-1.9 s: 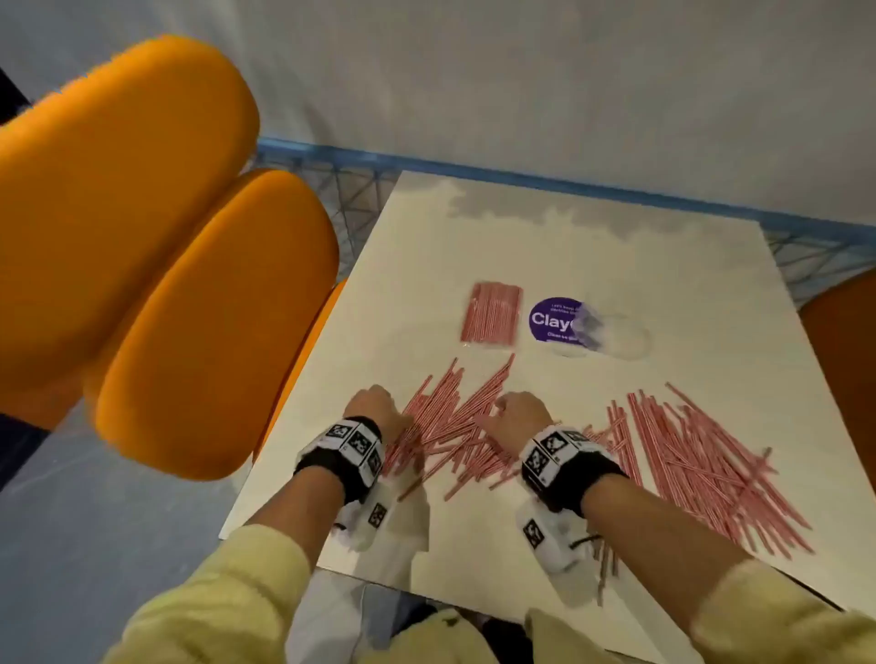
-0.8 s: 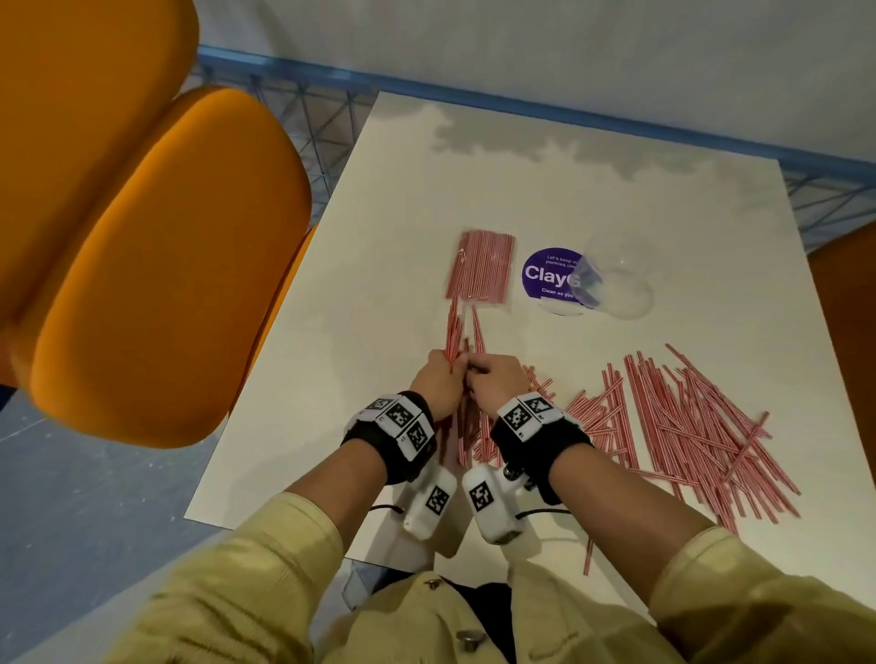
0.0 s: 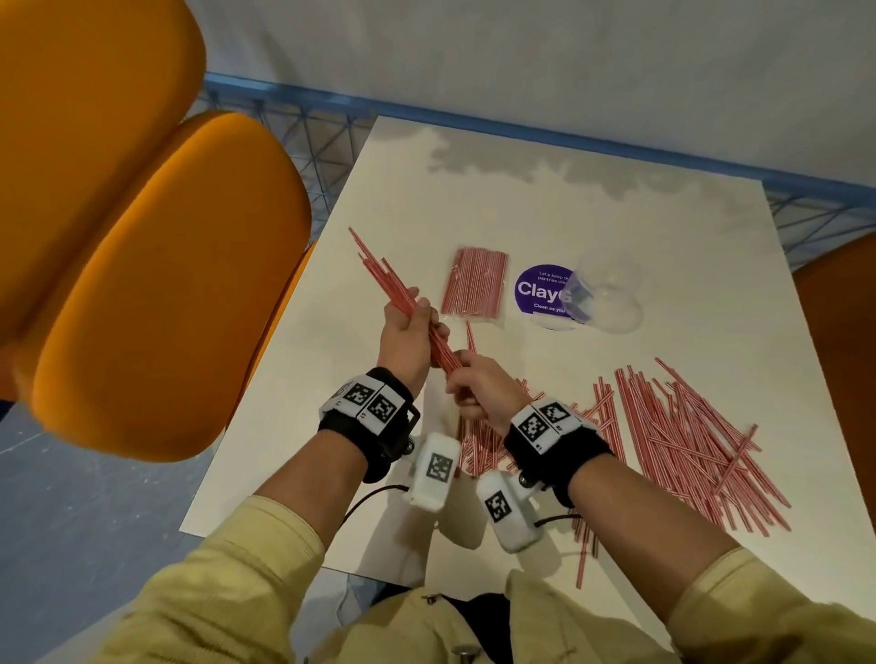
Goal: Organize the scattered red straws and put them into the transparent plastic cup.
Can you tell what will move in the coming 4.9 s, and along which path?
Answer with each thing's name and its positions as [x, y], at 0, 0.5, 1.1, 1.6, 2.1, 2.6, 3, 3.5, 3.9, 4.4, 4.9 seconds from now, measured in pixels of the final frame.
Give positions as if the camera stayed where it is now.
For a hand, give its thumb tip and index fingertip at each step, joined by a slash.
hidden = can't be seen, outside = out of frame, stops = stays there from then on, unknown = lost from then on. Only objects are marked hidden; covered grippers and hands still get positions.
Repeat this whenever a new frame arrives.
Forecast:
bunch of red straws: [411, 309] [425, 312] [459, 367] [441, 331] [412, 309] [465, 326] [436, 317] [445, 311] [480, 307] [555, 275] [597, 246]
left hand: [421, 300]/[423, 294] [439, 307]/[440, 306] [481, 348]/[470, 366] [447, 308]/[455, 317] [408, 290]/[419, 295] [473, 318]/[477, 318] [448, 301]/[460, 306] [426, 252]/[400, 237] [470, 261]/[466, 257] [537, 227]/[528, 223] [592, 198]/[581, 197]
right hand: [451, 388]/[450, 374] [459, 380]/[445, 366] [473, 228]/[480, 209] [461, 280]/[465, 268] [426, 353]/[426, 324] [484, 269]/[461, 264] [455, 309]/[444, 316] [448, 342]/[446, 346] [475, 332]/[469, 337] [581, 265]/[557, 295] [628, 286]/[639, 290]

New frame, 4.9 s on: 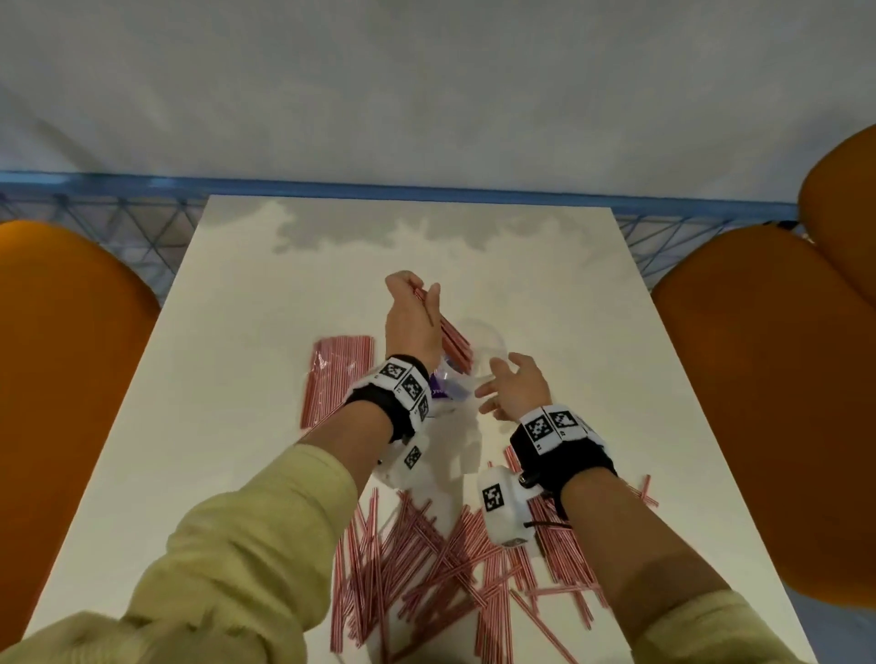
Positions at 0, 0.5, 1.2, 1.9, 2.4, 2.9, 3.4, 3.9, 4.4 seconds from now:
bunch of red straws: [446, 333] [459, 349] stops
bunch of red straws: [411, 568] [411, 568] [392, 558] [421, 520] [420, 509] [402, 497] [402, 487] [357, 473] [343, 459]
left hand: [430, 281]/[418, 283] [436, 320]/[418, 286] [308, 560]/[312, 529] [395, 552]/[363, 515] [407, 518]/[396, 514] [400, 489]/[398, 502] [404, 501]/[408, 527] [354, 465]/[360, 483] [333, 455]/[345, 463]
right hand: [495, 359]/[511, 354] [507, 352]/[515, 359] [425, 570]/[411, 525] [432, 542]/[483, 497] [413, 526]/[422, 515] [410, 526]/[402, 500] [425, 428]/[410, 436] [390, 458]/[374, 458] [371, 472]/[347, 491]

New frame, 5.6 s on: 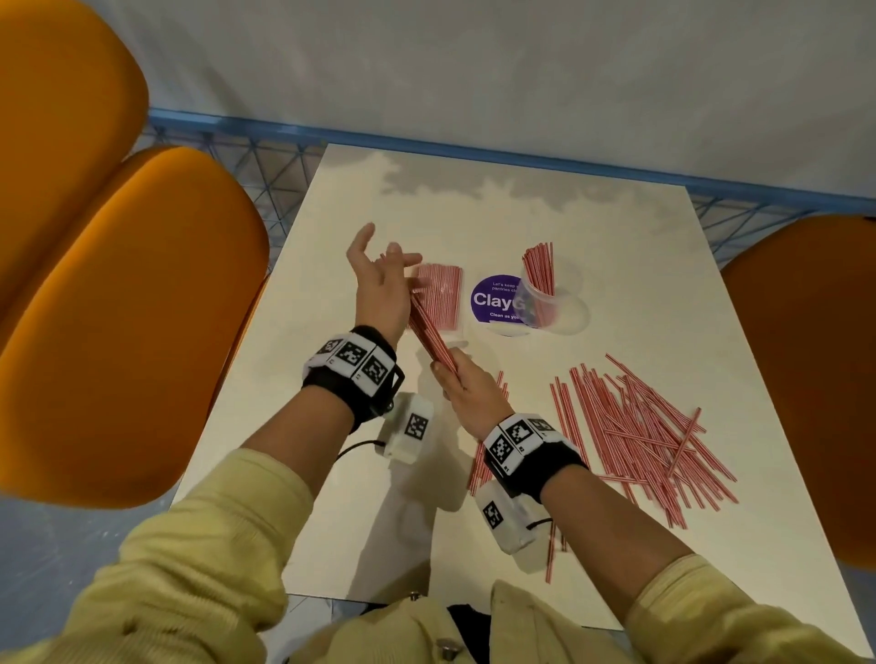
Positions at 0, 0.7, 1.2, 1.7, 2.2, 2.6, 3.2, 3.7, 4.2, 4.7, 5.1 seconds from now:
bunch of red straws: [428, 330] [445, 338] [491, 296] [535, 246] [541, 267] hidden hidden hidden hidden hidden hidden
bunch of red straws: hidden hidden hidden hidden hidden hidden [575, 411] [562, 419] [553, 424] [535, 431] [535, 422]
left hand: [392, 246]/[380, 227] [406, 268]/[419, 265] [496, 262]/[490, 263] [523, 191]/[517, 195] [536, 258]/[529, 231] [508, 313]/[492, 293] [507, 433]/[507, 416] [536, 477]/[493, 420] [520, 449]/[503, 416] [522, 418]/[499, 408] [537, 405]/[523, 424]
right hand: [433, 361]/[430, 368] [456, 335]/[452, 358] [507, 296]/[490, 330] [564, 284]/[582, 264] [556, 289]/[579, 270] [566, 314]/[586, 301] [566, 436]/[599, 408] [554, 453]/[585, 417] [556, 454]/[584, 425] [544, 431]/[566, 416] [544, 413]/[538, 408]

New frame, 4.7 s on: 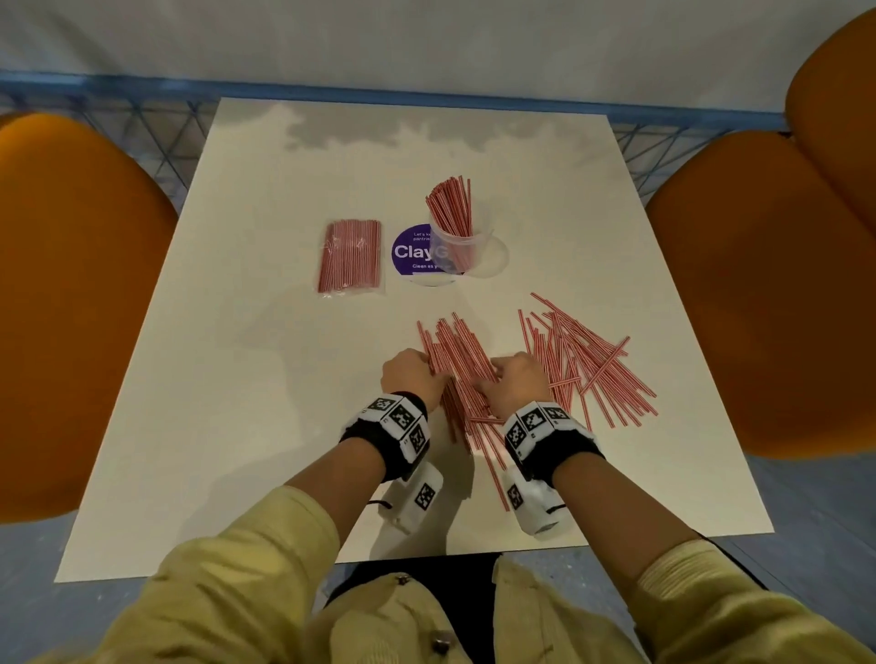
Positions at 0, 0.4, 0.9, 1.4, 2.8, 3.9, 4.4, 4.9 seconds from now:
bunch of red straws: [463, 376] [462, 368] [439, 326] [432, 315] [397, 291] [421, 238] [438, 175] [464, 208]
left hand: [447, 365]/[426, 359] [462, 351]/[453, 372] [445, 312]/[443, 329] [446, 307]/[443, 316] [357, 199]/[356, 179] [423, 213]/[417, 205] [419, 122]/[415, 124] [453, 194]/[453, 163]
right hand: [470, 375]/[494, 358] [469, 357]/[466, 354] [458, 336]/[453, 318] [455, 300]/[445, 283] [407, 332]/[406, 335] [440, 237]/[423, 275] [477, 216]/[497, 204] [465, 228]/[483, 198]

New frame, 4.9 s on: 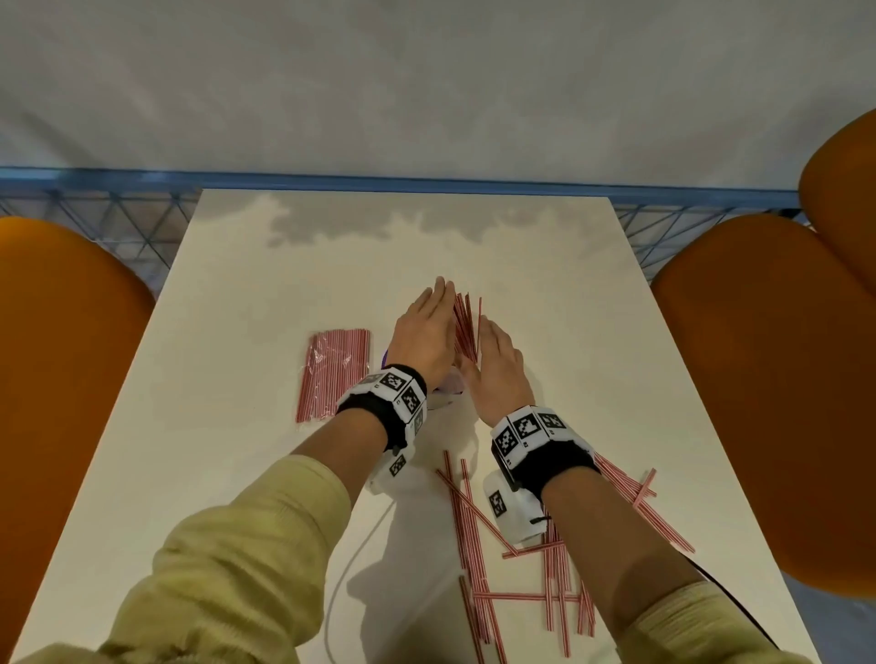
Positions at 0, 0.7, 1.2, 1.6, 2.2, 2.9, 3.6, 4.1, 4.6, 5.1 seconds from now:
bunch of red straws: [609, 527] [580, 516] [579, 531] [524, 561] [494, 557] [473, 539] [446, 543] [445, 558] [434, 564] [395, 488]
left hand: [449, 316]/[448, 278] [474, 475]/[436, 426] [507, 634]/[446, 504] [473, 545]/[451, 493] [486, 541]/[463, 510] [478, 493]/[466, 502] [465, 496]/[465, 508] [484, 495]/[469, 523] [470, 472]/[471, 478] [409, 423]/[419, 428]
right hand: [463, 352]/[482, 314] [571, 426]/[622, 419] [556, 524]/[618, 506] [522, 532]/[552, 507] [491, 542]/[511, 508] [479, 530]/[475, 510] [464, 468]/[461, 467] [480, 413]/[455, 419] [469, 415]/[454, 395] [413, 531]/[417, 509]

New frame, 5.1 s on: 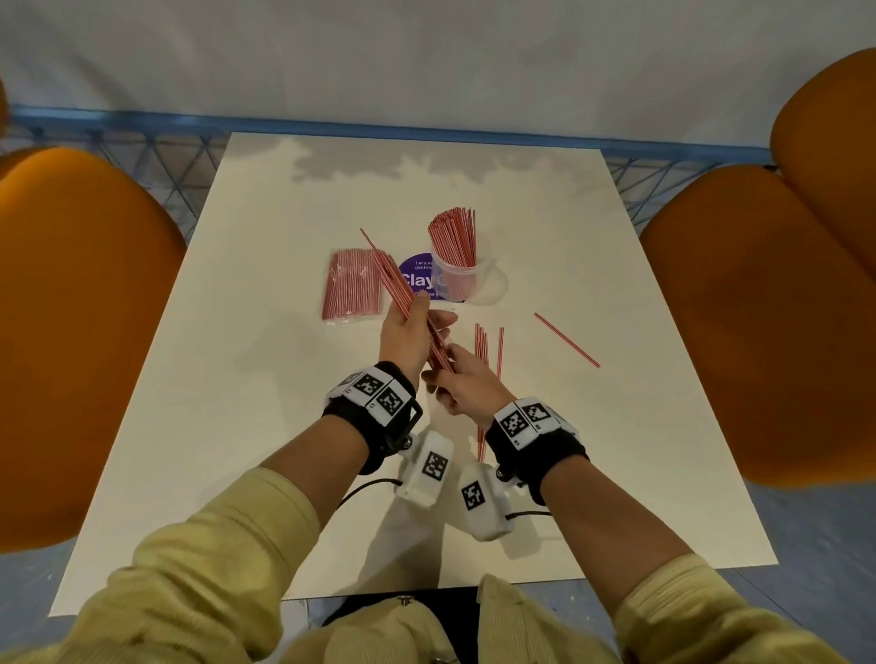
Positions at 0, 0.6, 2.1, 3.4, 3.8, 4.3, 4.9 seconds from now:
bunch of red straws: [415, 309] [435, 305] [433, 321] [449, 227] [458, 238] hidden hidden
single red straw: [567, 340] [567, 340] [567, 340] [567, 340] [567, 340] [550, 320] [511, 360]
left hand: [422, 291]/[430, 295] [470, 323]/[470, 324] [413, 265]/[406, 259] [439, 182]/[431, 177] [455, 225]/[446, 196] [474, 316]/[437, 295] [460, 419]/[453, 377]
right hand: [424, 378]/[428, 364] [443, 346]/[429, 333] [439, 310]/[428, 342] [469, 258]/[492, 234] [470, 261]/[491, 234] [546, 342]/[553, 327] [493, 366]/[513, 366]

